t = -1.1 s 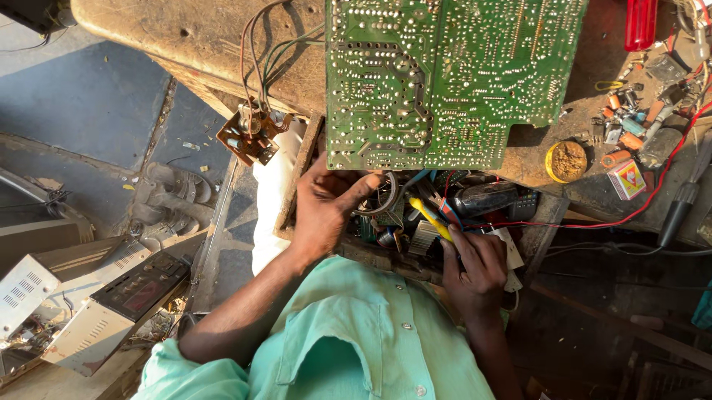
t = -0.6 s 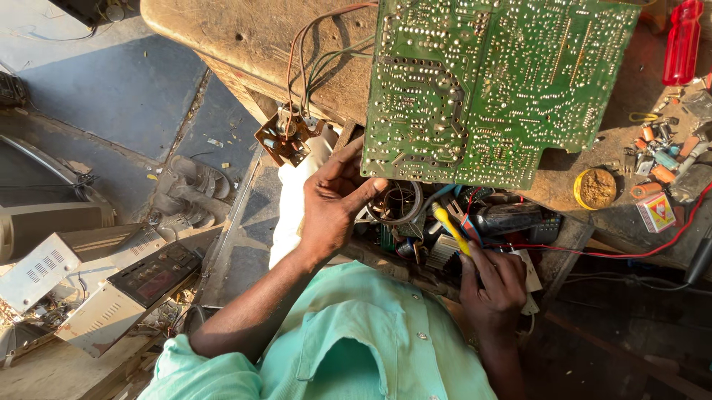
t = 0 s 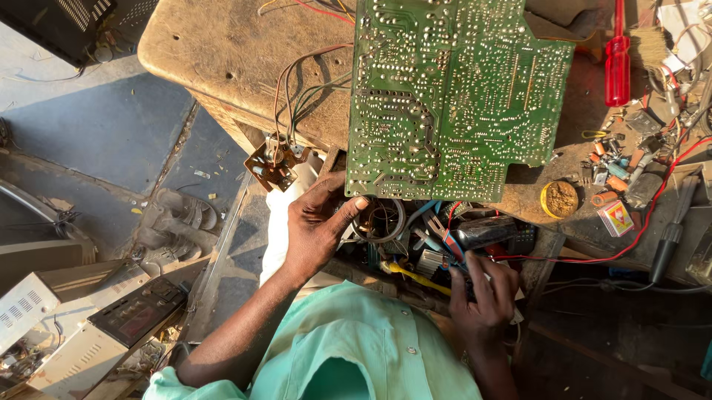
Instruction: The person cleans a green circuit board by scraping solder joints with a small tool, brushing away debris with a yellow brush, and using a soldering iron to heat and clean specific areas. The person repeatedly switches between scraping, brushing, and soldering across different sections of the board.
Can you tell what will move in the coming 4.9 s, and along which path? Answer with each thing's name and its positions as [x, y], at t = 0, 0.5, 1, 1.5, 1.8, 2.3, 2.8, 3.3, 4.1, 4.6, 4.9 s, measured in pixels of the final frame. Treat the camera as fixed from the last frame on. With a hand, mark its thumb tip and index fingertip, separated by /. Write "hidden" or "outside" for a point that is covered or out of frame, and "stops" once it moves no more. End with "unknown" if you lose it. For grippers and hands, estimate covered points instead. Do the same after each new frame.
left hand: [362, 204]/[359, 176] [366, 206]/[362, 179] [367, 206]/[362, 177] [361, 198]/[356, 171] [354, 193]/[349, 164] [384, 196]/[368, 148] [392, 200]/[374, 160] [394, 198]/[370, 143] [392, 205]/[373, 156] [390, 204]/[374, 163] [389, 204]/[369, 158]
right hand: [454, 268]/[468, 252] [472, 229]/[515, 202] [476, 214]/[498, 191] [486, 214]/[500, 198] [473, 225]/[491, 206] [490, 247]/[510, 232] [488, 259]/[500, 245] [484, 260]/[491, 248] [479, 261]/[484, 249] [477, 265]/[483, 254] [477, 268]/[482, 256]

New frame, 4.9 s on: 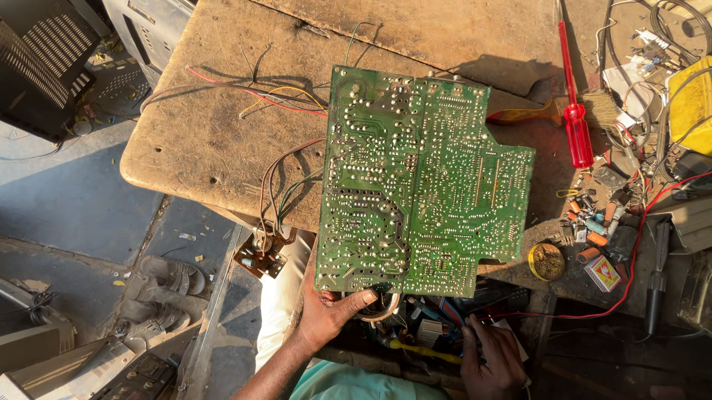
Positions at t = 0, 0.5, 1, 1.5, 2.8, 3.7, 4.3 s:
green circuit board: [418, 183] [416, 181] [414, 183] [406, 184] [399, 176] [414, 180] [444, 183]
left hand: [371, 295]/[348, 244] [370, 295]/[350, 247] [369, 294]/[350, 253] [364, 292]/[353, 260] [358, 283]/[351, 256] [369, 284]/[327, 261] [376, 237]/[398, 218]

